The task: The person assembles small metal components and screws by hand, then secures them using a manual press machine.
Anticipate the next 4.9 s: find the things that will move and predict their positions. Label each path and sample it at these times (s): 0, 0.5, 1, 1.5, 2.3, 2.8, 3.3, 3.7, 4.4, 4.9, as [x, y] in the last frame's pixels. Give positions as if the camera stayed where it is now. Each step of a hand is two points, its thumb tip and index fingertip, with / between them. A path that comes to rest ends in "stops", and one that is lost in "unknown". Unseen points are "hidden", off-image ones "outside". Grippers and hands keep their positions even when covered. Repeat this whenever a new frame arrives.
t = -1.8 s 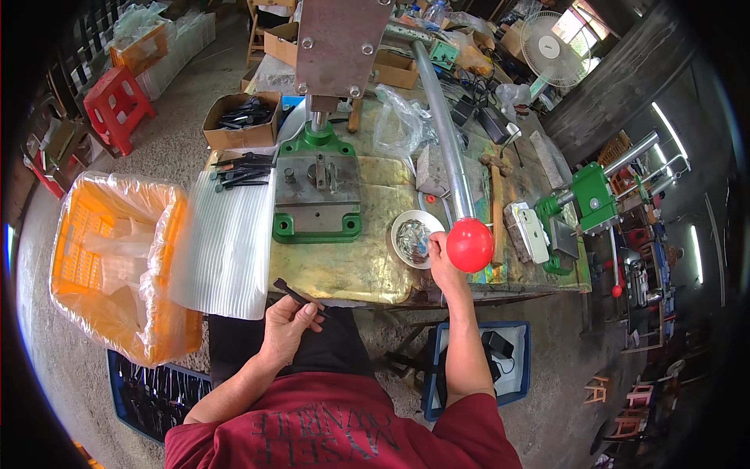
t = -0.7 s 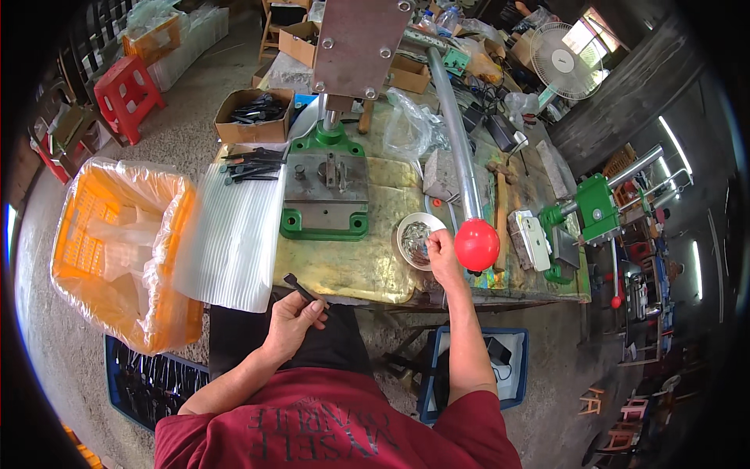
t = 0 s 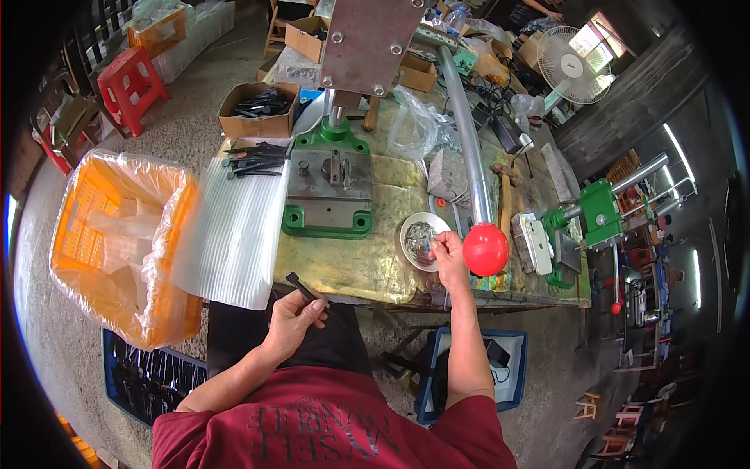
black plastic eyeglass temple arm: [306, 292] [307, 293] [308, 294] [311, 295] [310, 296] [310, 296] [313, 295] [315, 296] [332, 292] [331, 296]
left hand: [320, 300]/[325, 301] [321, 301]/[326, 304] [323, 304]/[327, 304] [326, 306]/[329, 306] [325, 307]/[328, 305] [325, 306]/[328, 306] [327, 306]/[330, 306] [329, 307]/[332, 307] [341, 301]/[338, 293] [332, 303]/[329, 295]
right hand: [435, 241]/[437, 242] [437, 241]/[439, 240] [434, 246]/[436, 243] [431, 253]/[433, 244] [433, 248]/[435, 245] [436, 248]/[434, 243] [440, 241]/[438, 239] [436, 243]/[432, 248] [353, 290]/[351, 297] [345, 292]/[345, 300]

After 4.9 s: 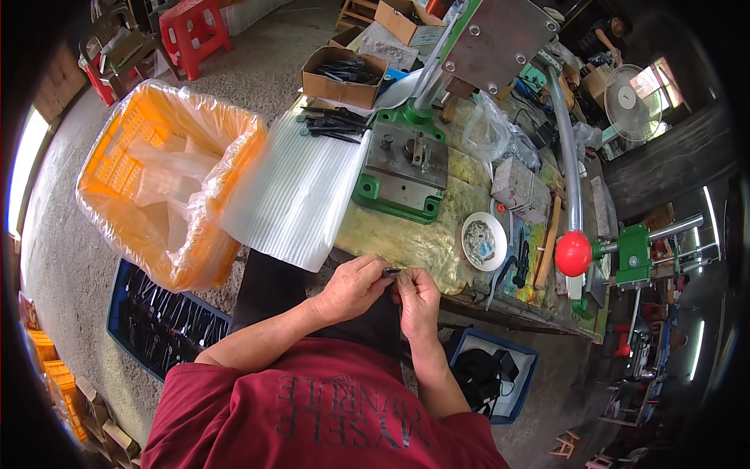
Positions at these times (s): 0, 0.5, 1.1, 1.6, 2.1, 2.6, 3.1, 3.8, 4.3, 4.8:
black plastic eyeglass temple arm: [388, 272] [383, 268] [364, 254] [363, 253] [366, 262] [362, 254] [365, 244] [384, 142] [404, 131] [416, 130]
left hand: [386, 279]/[387, 271] [387, 281]/[386, 273] [371, 258]/[377, 254] [371, 257]/[378, 255] [378, 269]/[383, 264] [372, 261]/[378, 258] [378, 251]/[382, 245] [395, 149]/[397, 148] [409, 135]/[409, 132] [416, 138]/[408, 133]
right hand: [403, 271]/[400, 279] [399, 277]/[398, 282] [403, 272]/[399, 277] [403, 270]/[398, 276] [403, 271]/[396, 278] [402, 270]/[396, 274] [401, 258]/[398, 263] [423, 262]/[415, 266] [424, 268]/[417, 270] [441, 267]/[433, 268]

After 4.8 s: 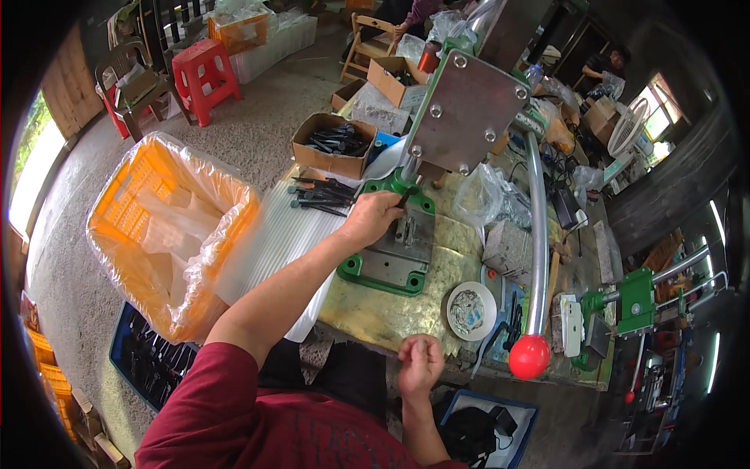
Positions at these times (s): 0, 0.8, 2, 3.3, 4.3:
black plastic eyeglass temple arm: [401, 203] [404, 203] [407, 206] [393, 205] [296, 257]
steel press lever with red ball knob: [540, 237] [540, 237] [531, 236] [524, 242] [539, 245]
left hand: [400, 211]/[393, 206] [404, 212]/[402, 206] [405, 214]/[403, 208] [392, 216]/[385, 211] [305, 237]/[301, 230]
right hand: [422, 340]/[414, 341] [518, 409]/[516, 358] [489, 348]/[496, 350] [485, 354]/[490, 346] [519, 344]/[512, 323]

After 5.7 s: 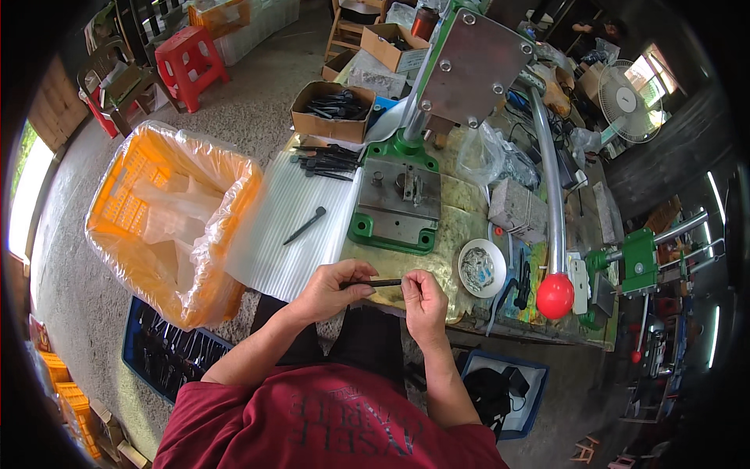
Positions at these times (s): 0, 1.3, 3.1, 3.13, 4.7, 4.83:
black plastic eyeglass temple arm: [375, 283] [356, 280] [362, 288] [362, 288] [371, 273] [371, 274]
left hand: [371, 290]/[372, 275] [370, 290]/[373, 291] [374, 300]/[378, 299] [375, 299]/[378, 299] [382, 284]/[388, 282] [382, 286]/[388, 285]
right hand: [406, 279]/[408, 278] [491, 274]/[493, 271] [491, 266]/[492, 263] [491, 265]/[492, 263] [402, 299]/[413, 288] [401, 300]/[412, 289]

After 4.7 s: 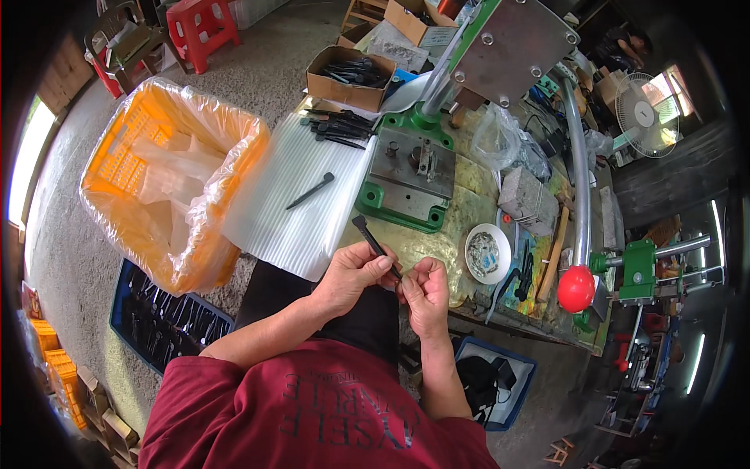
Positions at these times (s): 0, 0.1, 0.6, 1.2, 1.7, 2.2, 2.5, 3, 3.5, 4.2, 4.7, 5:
black plastic eyeglass temple arm: [376, 246] [376, 248] [373, 244] [382, 161] [412, 131] [416, 133] [427, 137] stops
steel press lever with red ball knob: [581, 185] [581, 185] [581, 185] [581, 185] [581, 185] [581, 185] [581, 185] [580, 177] [596, 166] [530, 160] [586, 165] [531, 166]
left hand: [387, 258]/[393, 257] [388, 261]/[394, 260] [383, 253]/[390, 252] [392, 170]/[397, 172] [411, 141]/[413, 141] [414, 143]/[413, 142] [423, 143]/[417, 140] stops
right hand: [406, 276]/[418, 266] [405, 277]/[417, 267] [412, 267]/[416, 258] [424, 272]/[426, 266] [424, 276]/[424, 270] unknown

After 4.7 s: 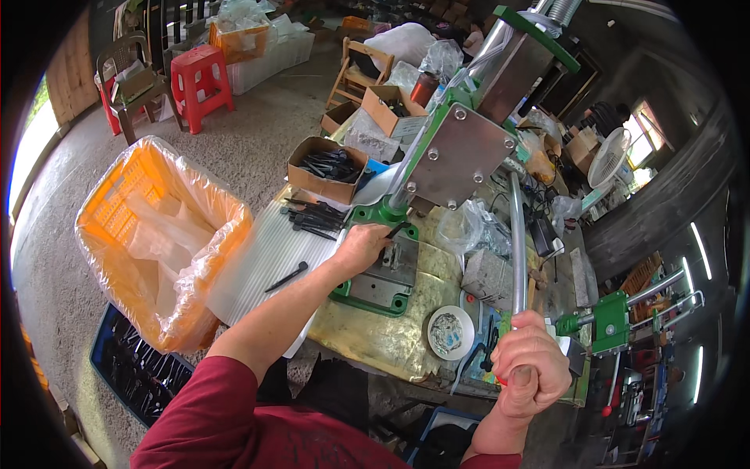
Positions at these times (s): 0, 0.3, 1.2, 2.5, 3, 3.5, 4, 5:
black plastic eyeglass temple arm: [393, 232] [398, 234] [400, 223] [289, 277] stops
black plastic eyeglass temple arm: hidden hidden hidden [319, 231] [321, 233] [317, 243] [347, 341] [356, 349]
steel press lever with red ball knob: [519, 264] [487, 255] [509, 269] [521, 270] stops
left hand: [390, 240]/[388, 234] [394, 240]/[389, 236] [397, 231]/[389, 228] [282, 276]/[277, 271] [316, 234]/[320, 229] [310, 244]/[310, 240] [344, 349]/[349, 335] [360, 355]/[362, 353]
right hand: [517, 368]/[508, 364] [430, 324]/[437, 334] [474, 359]/[480, 359] [492, 376]/[490, 365] [424, 365]/[422, 361] [407, 360]/[405, 356] [372, 342]/[374, 339] [389, 361]/[382, 359]

